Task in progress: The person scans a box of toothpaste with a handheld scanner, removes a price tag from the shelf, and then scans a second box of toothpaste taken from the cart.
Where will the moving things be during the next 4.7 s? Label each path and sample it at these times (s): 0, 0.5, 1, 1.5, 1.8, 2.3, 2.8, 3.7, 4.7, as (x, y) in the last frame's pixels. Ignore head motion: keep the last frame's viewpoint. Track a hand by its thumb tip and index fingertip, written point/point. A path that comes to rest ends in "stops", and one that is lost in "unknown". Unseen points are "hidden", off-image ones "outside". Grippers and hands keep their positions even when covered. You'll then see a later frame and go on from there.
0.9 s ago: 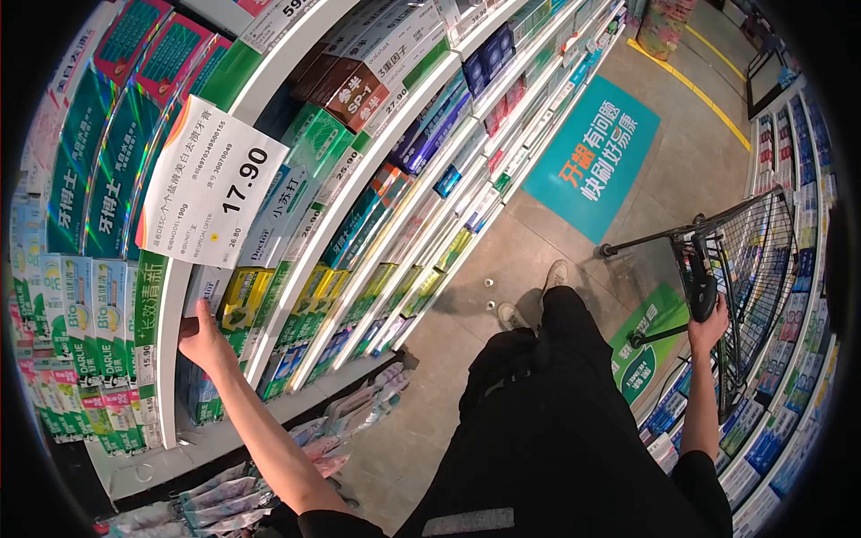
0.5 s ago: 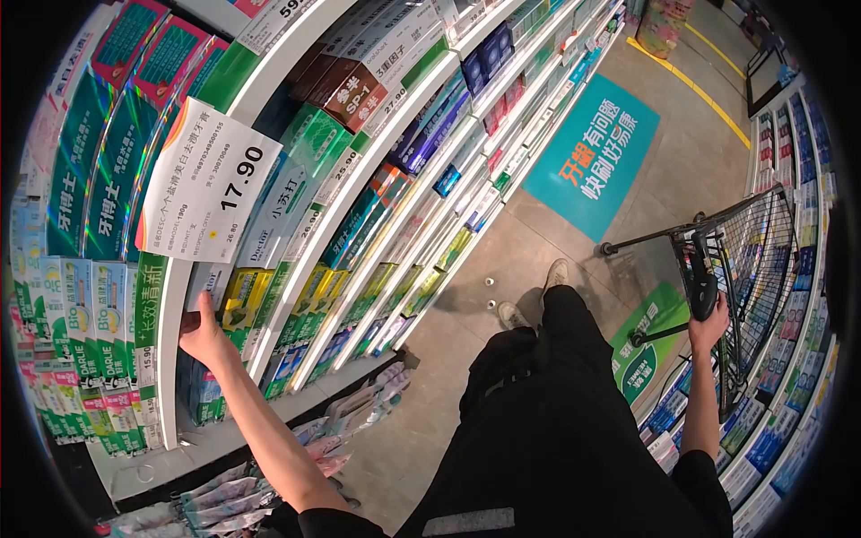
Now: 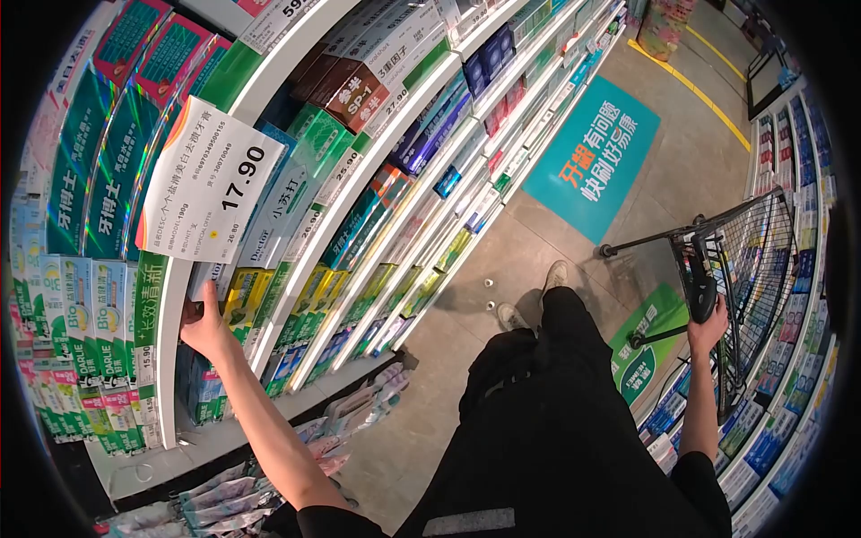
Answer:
blue and silver toothpaste box: (248, 215) (255, 201) (259, 199) (264, 198) (264, 198) (264, 186) (272, 182) stops
left hand: (203, 283)/(185, 276) (212, 274)/(189, 266) (216, 262)/(192, 255) (219, 260)/(200, 252) (216, 257)/(205, 251) (217, 268)/(200, 264) (238, 259)/(228, 258) (262, 269)/(252, 259) (325, 211)/(315, 199)

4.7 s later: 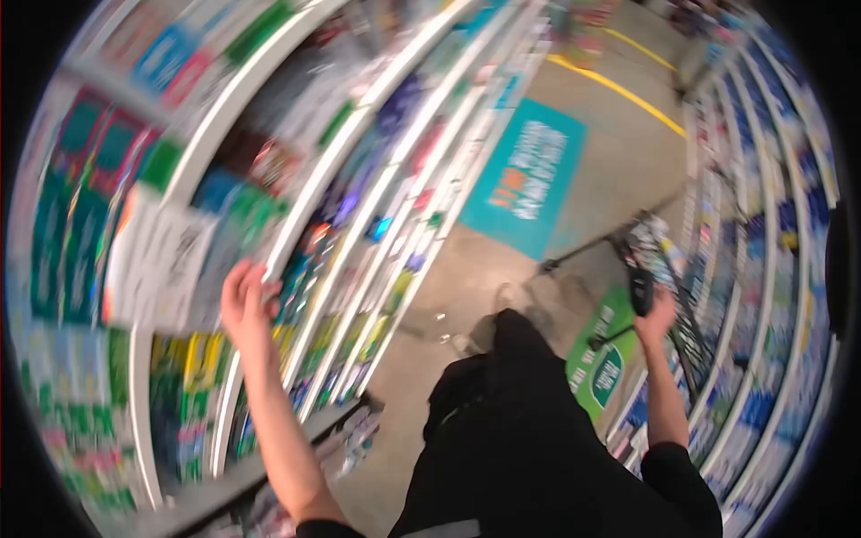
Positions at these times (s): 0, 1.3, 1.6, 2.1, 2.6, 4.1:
black handheld barcode scanner: (642, 291) (714, 383) (717, 378) (705, 387) (751, 338) (777, 292)
black wire shopping cart: (666, 276) (716, 251) (703, 255) (718, 250) (770, 252) (763, 242)
green and blue Darlie toothpaste box: hidden (683, 259) (672, 258) (705, 252) (727, 237) (734, 285)
left hand: (254, 275)/(247, 264) (676, 272)/(674, 262) (671, 286)/(667, 271) (704, 248)/(700, 251) (730, 244)/(719, 249) (681, 244)/(686, 252)
right hand: (643, 310)/(650, 286) (714, 383)/(708, 374) (725, 375)/(706, 374) (703, 393)/(703, 383) (743, 354)/(747, 338) (764, 300)/(764, 289)

